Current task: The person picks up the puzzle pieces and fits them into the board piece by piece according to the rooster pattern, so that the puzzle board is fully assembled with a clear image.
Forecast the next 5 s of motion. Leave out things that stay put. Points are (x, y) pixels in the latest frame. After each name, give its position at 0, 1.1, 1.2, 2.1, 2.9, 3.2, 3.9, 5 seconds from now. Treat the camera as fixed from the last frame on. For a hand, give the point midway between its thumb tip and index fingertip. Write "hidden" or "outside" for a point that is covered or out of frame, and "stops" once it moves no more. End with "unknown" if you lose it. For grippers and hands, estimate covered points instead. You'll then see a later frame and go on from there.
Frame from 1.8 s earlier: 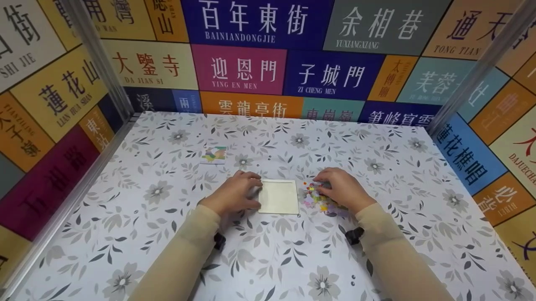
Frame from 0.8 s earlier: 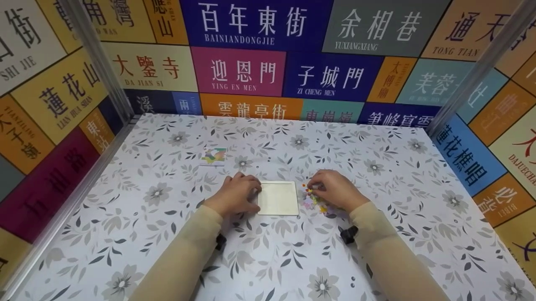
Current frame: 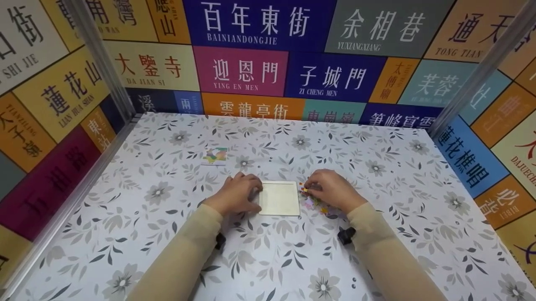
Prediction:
yellow and purple puzzle piece: (304, 190) (278, 192) (277, 192) (270, 190) stops
right hand: (310, 186) (287, 189) (286, 189) (279, 186) (277, 184) (286, 184) (298, 184) (317, 182)

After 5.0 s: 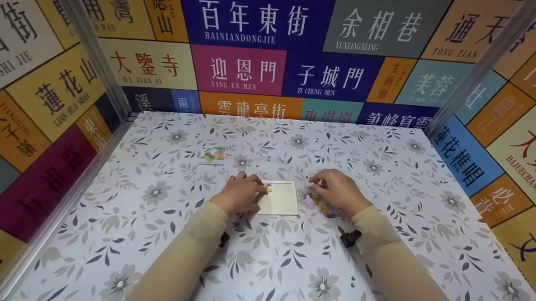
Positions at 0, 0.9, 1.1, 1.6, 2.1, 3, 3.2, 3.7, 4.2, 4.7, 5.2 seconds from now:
blue, red and green puzzle piece: hidden (325, 190) (325, 190) (325, 190) (323, 188) (318, 187) (314, 187) (308, 187) (302, 188) (294, 188) (287, 187)
right hand: (316, 181) (332, 183) (333, 183) (332, 184) (331, 183) (325, 185) (323, 185) (316, 185) (311, 185) (303, 185) (296, 185)

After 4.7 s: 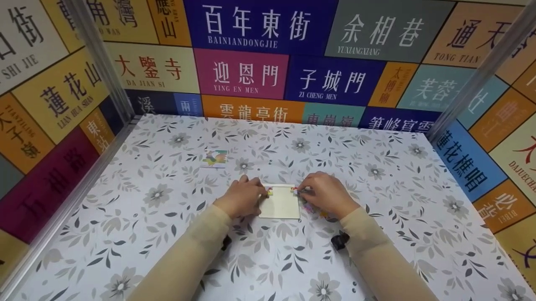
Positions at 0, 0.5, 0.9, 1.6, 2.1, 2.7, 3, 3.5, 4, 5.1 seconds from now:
blue, red and green puzzle piece: (296, 191) (288, 191) (283, 191) (278, 191) stops
right hand: (304, 189) (297, 189) (292, 190) (286, 188) (284, 189) (282, 190) (282, 190) (283, 190) (298, 188) (324, 187)

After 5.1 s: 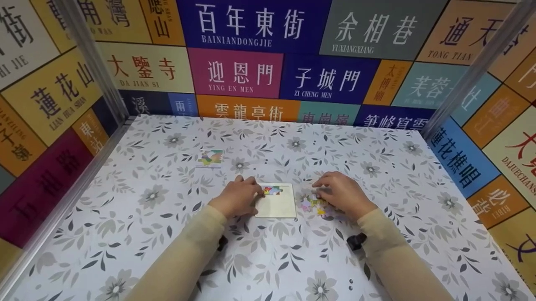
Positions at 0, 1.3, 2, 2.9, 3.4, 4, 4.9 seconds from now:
green and orange puzzle piece: hidden (338, 187) (338, 191) (332, 189) (322, 191) (312, 191) (295, 192)
right hand: (320, 186) (337, 185) (343, 186) (338, 187) (327, 188) (317, 188) (301, 189)

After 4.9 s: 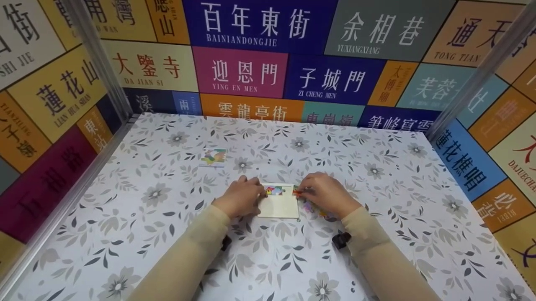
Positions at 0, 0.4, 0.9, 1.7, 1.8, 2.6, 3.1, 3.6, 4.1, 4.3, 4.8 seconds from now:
green and orange puzzle piece: (298, 192) (292, 192) (289, 192) stops
right hand: (304, 190) (298, 190) (295, 190) (293, 190) (293, 190) (297, 188) (307, 186) (314, 187) (323, 189) (325, 191) (327, 197)

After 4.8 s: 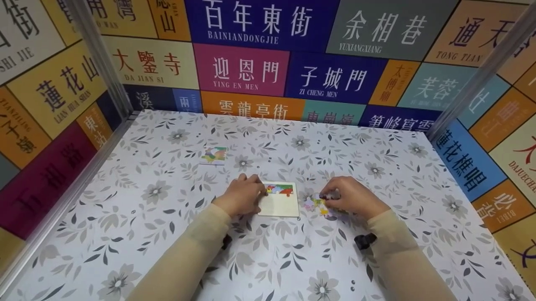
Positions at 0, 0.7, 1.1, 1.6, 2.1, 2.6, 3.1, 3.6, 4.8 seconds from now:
dark green and yellow puzzle piece: (323, 197) (320, 199) (314, 198) (301, 200) (284, 200) (272, 200) stops
right hand: (327, 196) (327, 195) (320, 195) (308, 196) (292, 196) (280, 196) (274, 196) (273, 195) (284, 193)

